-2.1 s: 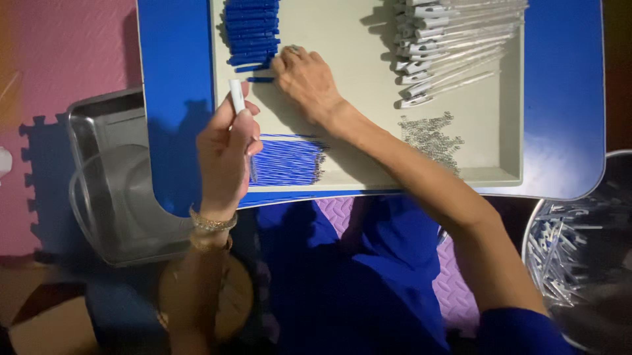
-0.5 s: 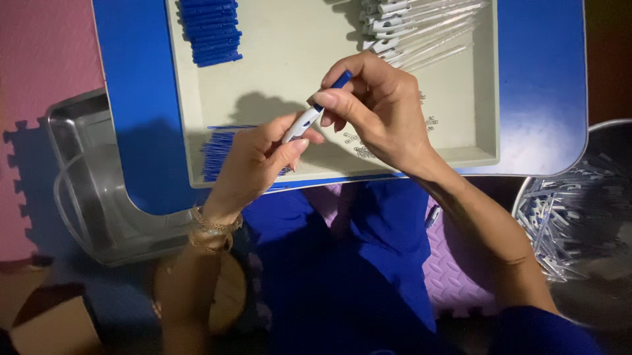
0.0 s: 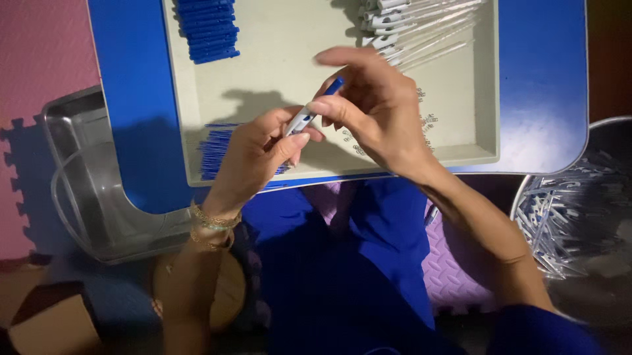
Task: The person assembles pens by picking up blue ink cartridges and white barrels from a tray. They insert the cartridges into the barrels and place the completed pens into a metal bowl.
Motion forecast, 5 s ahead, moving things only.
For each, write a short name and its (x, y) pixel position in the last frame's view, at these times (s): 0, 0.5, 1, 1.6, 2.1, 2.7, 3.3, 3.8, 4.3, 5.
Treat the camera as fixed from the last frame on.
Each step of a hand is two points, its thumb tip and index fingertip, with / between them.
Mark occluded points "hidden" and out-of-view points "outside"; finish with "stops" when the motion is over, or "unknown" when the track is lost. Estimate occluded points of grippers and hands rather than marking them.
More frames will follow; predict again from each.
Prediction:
clear pen barrel with white clip: (298, 122) (305, 121) (313, 123) (321, 118) (589, 178) hidden hidden hidden hidden hidden
blue ink cartridge: hidden hidden hidden hidden hidden (244, 124) (235, 118) (275, 136) (277, 143) (227, 126)
small metal spring: hidden hidden hidden hidden hidden hidden hidden (333, 135) (327, 143) (276, 136)
left hand: (305, 136)/(316, 120) (312, 138)/(322, 129) (314, 146)/(326, 126) (313, 132)/(331, 137) (295, 127)/(298, 106) (259, 125)/(255, 126) (251, 117)/(248, 115) (276, 135)/(286, 134) (281, 140)/(283, 142) (262, 128)/(268, 126)
right hand: (314, 104)/(324, 73) (331, 99)/(324, 91) (334, 94)/(325, 96) (368, 102)/(359, 58) (595, 177)/(578, 172) (497, 139)/(505, 132) (355, 134)/(350, 132) (339, 139)/(335, 134) (333, 149)/(330, 141) (279, 145)/(285, 131)

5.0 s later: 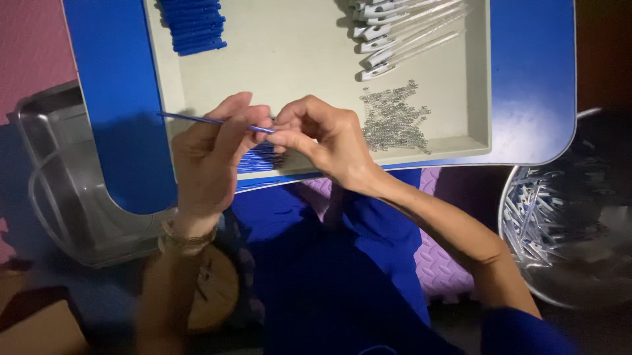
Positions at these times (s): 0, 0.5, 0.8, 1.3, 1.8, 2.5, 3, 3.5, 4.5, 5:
blue ink cartridge: (217, 121) (183, 116) (195, 108) (187, 107) (172, 105) (144, 106) hidden hidden hidden hidden
small metal spring: (270, 131) (233, 117) (247, 112) (247, 109) (232, 111) (212, 117) hidden hidden hidden hidden
clear pen barrel with white clip: (385, 69) (385, 69) (388, 65) (303, 115) (272, 122) (261, 123) (174, 109) (167, 103) (247, 121) (259, 128)
blue pen plunger: hidden hidden hidden hidden hidden hidden hidden (204, 59) (274, 73) (287, 98)
left hand: (254, 123)/(260, 120) (187, 110)/(197, 93) (201, 102)/(216, 91) (201, 102)/(210, 79) (193, 101)/(200, 77) (174, 98)/(186, 83) (192, 113)/(177, 83) (168, 113)/(185, 92) (246, 131)/(258, 112) (260, 140)/(270, 117)
right hand: (273, 140)/(278, 125) (395, 58)/(389, 55) (419, 53)/(403, 36) (328, 111)/(327, 97) (297, 124)/(293, 111) (286, 128)/(281, 115) (223, 114)/(226, 103) (223, 50)/(218, 44) (252, 103)/(272, 102) (287, 99)/(283, 88)

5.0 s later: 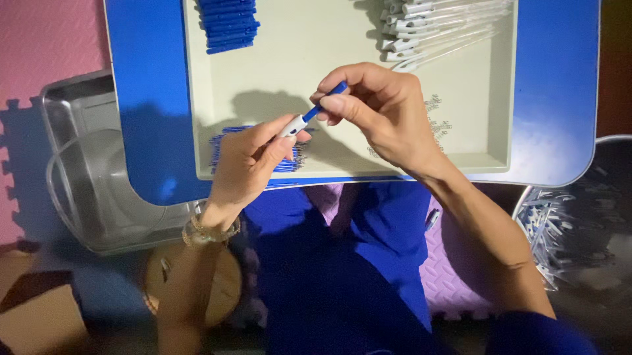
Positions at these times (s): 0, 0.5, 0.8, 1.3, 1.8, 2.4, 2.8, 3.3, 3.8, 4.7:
clear pen barrel with white clip: (290, 129) (301, 137) (300, 137) (292, 137) (297, 140) (309, 145) (316, 149) (324, 146) (333, 147) (331, 148)
blue pen plunger: (325, 102) (337, 111) (338, 110) (351, 101) (345, 112) (351, 125) (355, 130) (363, 125) (366, 132) (385, 127)
left hand: (289, 141)/(301, 119) (303, 149)/(311, 127) (301, 150)/(312, 129) (293, 149)/(304, 129) (299, 153)/(309, 129) (310, 157)/(320, 136) (322, 159)/(329, 137) (329, 157)/(338, 133) (336, 157)/(346, 136) (332, 160)/(341, 138)
right hand: (326, 103)/(321, 92) (332, 115)/(327, 108) (343, 112)/(328, 104) (362, 98)/(356, 84) (353, 109)/(349, 95) (350, 128)/(343, 120) (346, 135)/(346, 122) (354, 131)/(363, 110) (366, 127)/(373, 109) (396, 116)/(410, 109)

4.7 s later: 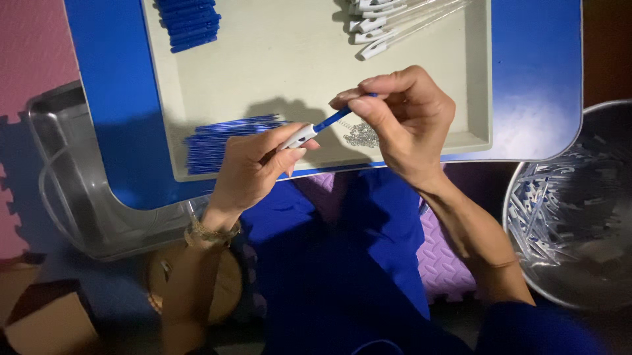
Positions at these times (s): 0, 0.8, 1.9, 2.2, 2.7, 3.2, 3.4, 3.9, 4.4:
clear pen barrel with white clip: (298, 138) (304, 139) (317, 132) (313, 137) (313, 141) (315, 142) (316, 142) (323, 136) (330, 138)
blue pen plunger: (344, 112) (343, 118) (365, 101) (364, 103) (355, 114) (351, 121) (353, 121) (340, 125) (352, 123)
left hand: (301, 150)/(307, 128) (309, 150)/(313, 128) (317, 149)/(329, 116) (314, 153)/(328, 122) (314, 157)/(328, 126) (316, 159)/(326, 128) (317, 156)/(327, 129) (326, 147)/(334, 126) (337, 151)/(345, 134)
right hand: (354, 100)/(367, 91) (340, 110)/(358, 104) (377, 78)/(395, 81) (375, 83)/(390, 86) (357, 106)/(364, 96) (349, 120)/(352, 107) (348, 116)/(357, 105) (344, 145)/(336, 112) (350, 124)/(349, 118)

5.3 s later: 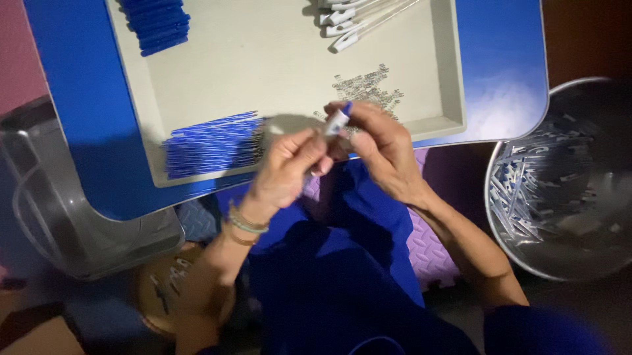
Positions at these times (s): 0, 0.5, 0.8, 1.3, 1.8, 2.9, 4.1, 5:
blue ink cartridge: hidden hidden (222, 118) (202, 103) (230, 110) (245, 105) (186, 72) hidden
small metal spring: hidden hidden hidden hidden (303, 105) (281, 111) (256, 85) hidden
clear pen barrel with white clip: (353, 39) (353, 39) (353, 39) (353, 39) (353, 39) (353, 39) (302, 89) (127, 101)
left hand: (323, 137)/(333, 151) (248, 120)/(249, 108) (236, 120)/(230, 115) (226, 97)/(222, 97) (251, 110)/(261, 104) (263, 112)/(267, 114) (229, 72)/(235, 63) (135, 109)/(136, 90)
right hand: (352, 135)/(335, 108) (581, 161)/(566, 162) (567, 150)/(582, 131) (341, 87)/(344, 82) (309, 105)/(309, 103) (284, 116)/(284, 109) (321, 92)/(322, 77) (191, 53)/(186, 43)

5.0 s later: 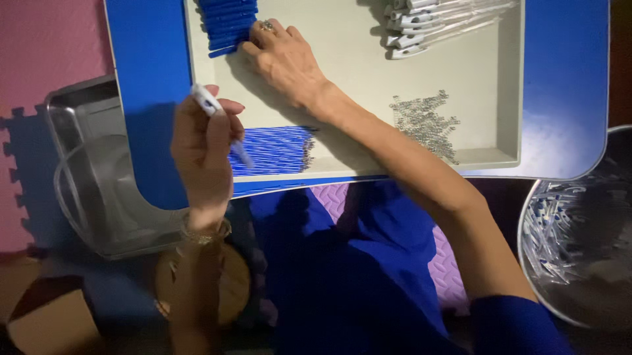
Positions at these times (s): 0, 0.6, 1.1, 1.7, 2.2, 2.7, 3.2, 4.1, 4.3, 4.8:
clear pen barrel with white clip: (209, 104) (245, 114) (307, 138) (321, 147) (319, 150) (322, 148) (329, 152) (334, 146) (336, 144) (345, 150)
blue pen plunger: (231, 49) (269, 74) (359, 89) (360, 100) (356, 108) (360, 118) (359, 127) (342, 136) (354, 131) hidden
left hand: (218, 113)/(220, 94) (247, 128)/(254, 103) (300, 152)/(315, 126) (310, 157)/(330, 131) (315, 153)/(338, 138) (312, 157)/(333, 128) (320, 157)/(345, 143) (322, 149)/(341, 133) (325, 151)/(340, 138) (331, 153)/(348, 142)
right hand: (255, 58)/(253, 48) (281, 77)/(286, 72) (336, 116)/(348, 112) (335, 124)/(338, 123) (329, 140)/(342, 128) (356, 117)/(349, 110) (356, 130)/(342, 117) (343, 144)/(337, 123) (354, 130)/(350, 120) (356, 134)/(355, 129)

